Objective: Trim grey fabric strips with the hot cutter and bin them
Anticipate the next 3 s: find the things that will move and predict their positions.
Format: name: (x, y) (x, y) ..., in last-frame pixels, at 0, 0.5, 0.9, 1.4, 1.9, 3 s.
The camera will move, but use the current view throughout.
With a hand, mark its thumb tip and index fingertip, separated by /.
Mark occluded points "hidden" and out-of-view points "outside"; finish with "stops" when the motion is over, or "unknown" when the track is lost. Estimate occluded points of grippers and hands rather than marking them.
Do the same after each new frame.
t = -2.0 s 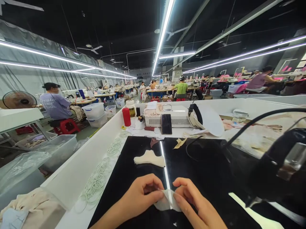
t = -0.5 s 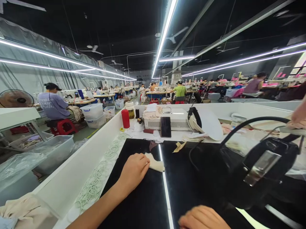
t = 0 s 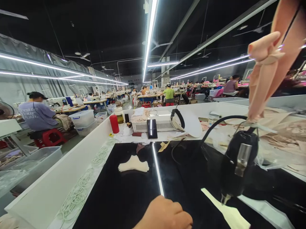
left hand: (189, 225)/(182, 225) outside outside outside outside outside

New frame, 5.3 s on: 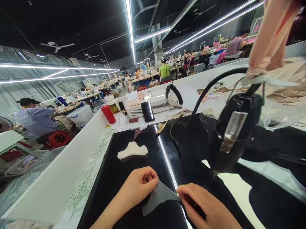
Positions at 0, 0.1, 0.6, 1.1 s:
sheer grey fabric strip: (275, 174) (275, 174) (275, 174) (242, 161)
left hand: (158, 181)/(156, 185) (157, 178)/(157, 180) (149, 172)/(149, 169) (150, 171)/(148, 168)

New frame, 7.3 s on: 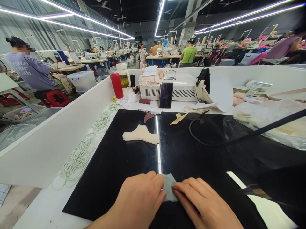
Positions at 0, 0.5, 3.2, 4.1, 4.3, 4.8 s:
black hot cutter: (284, 189) (284, 189) outside (264, 153) (265, 156) (258, 156)
sheer grey fabric strip: (168, 187) (165, 189) (188, 205) stops
left hand: (159, 190)/(157, 196) (151, 177)/(152, 190) (180, 206)/(179, 206) (179, 205)/(178, 209) (178, 204)/(180, 204) (181, 207)/(178, 205)
right hand: (181, 192)/(174, 193) (180, 191)/(174, 192) (304, 171)/(277, 133) (222, 164)/(223, 143) (229, 171)/(224, 145) (217, 168)/(218, 147)

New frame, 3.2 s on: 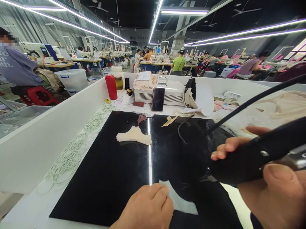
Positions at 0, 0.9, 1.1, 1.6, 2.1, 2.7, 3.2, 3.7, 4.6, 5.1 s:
black hot cutter: (263, 153) (233, 149) (234, 151) (229, 152) (223, 150) (270, 163) (287, 185) outside outside (301, 185)
sheer grey fabric strip: (176, 199) (176, 199) (177, 199) (175, 199) (174, 197) (175, 197) (174, 197) (176, 198) (185, 202) (190, 204)
left hand: (170, 201)/(169, 202) (169, 200)/(168, 204) (168, 199)/(169, 200) (170, 202)/(168, 201) (171, 201)/(168, 202) (178, 215)/(173, 201) (174, 216)/(174, 202) (176, 217)/(173, 201) outside/(191, 207) outside/(194, 210)
right hand: (253, 158)/(239, 132) (202, 157)/(203, 141) (206, 161)/(204, 142) (199, 160)/(200, 144) (194, 160)/(195, 142) (236, 170)/(228, 148) (256, 195)/(240, 162) (277, 203)/(257, 169) (283, 203)/(266, 169) (274, 198)/(261, 166)

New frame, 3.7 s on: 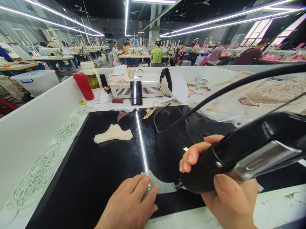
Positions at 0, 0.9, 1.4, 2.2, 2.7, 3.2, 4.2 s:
black hot cutter: (246, 154) (260, 153) (253, 147) (258, 156) (259, 150) (182, 155) (173, 164)
sheer grey fabric strip: (157, 184) (166, 185) (170, 186) (170, 186) (169, 186) (139, 189) (136, 197)
left hand: (156, 202)/(156, 187) (176, 210)/(171, 188) (180, 213)/(174, 190) (179, 213)/(173, 189) (169, 212)/(172, 189) (125, 208)/(130, 190) (130, 205)/(132, 201)
right hand: (216, 169)/(207, 143) (221, 167)/(213, 142) (215, 165)/(210, 140) (218, 168)/(212, 144) (211, 181)/(209, 147) (152, 179)/(158, 146) (138, 188)/(148, 156)

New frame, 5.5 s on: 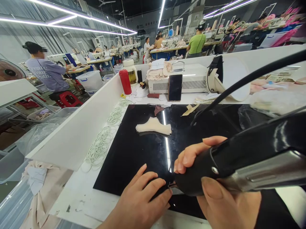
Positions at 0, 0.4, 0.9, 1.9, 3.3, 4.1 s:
black hot cutter: (249, 159) (243, 165) (259, 159) (280, 167) (247, 154) (247, 168)
sheer grey fabric strip: (174, 190) (171, 186) (177, 187) (192, 184) (196, 185) (193, 187)
left hand: (167, 198)/(170, 191) (162, 189)/(165, 187) (163, 192)/(169, 189) (187, 204)/(195, 170) (189, 206)/(199, 173) (193, 214)/(199, 173)
right hand: (205, 167)/(207, 148) (208, 181)/(210, 149) (214, 171)/(219, 144) (258, 173)/(254, 142) (241, 155)/(246, 131) (241, 171)/(242, 140)

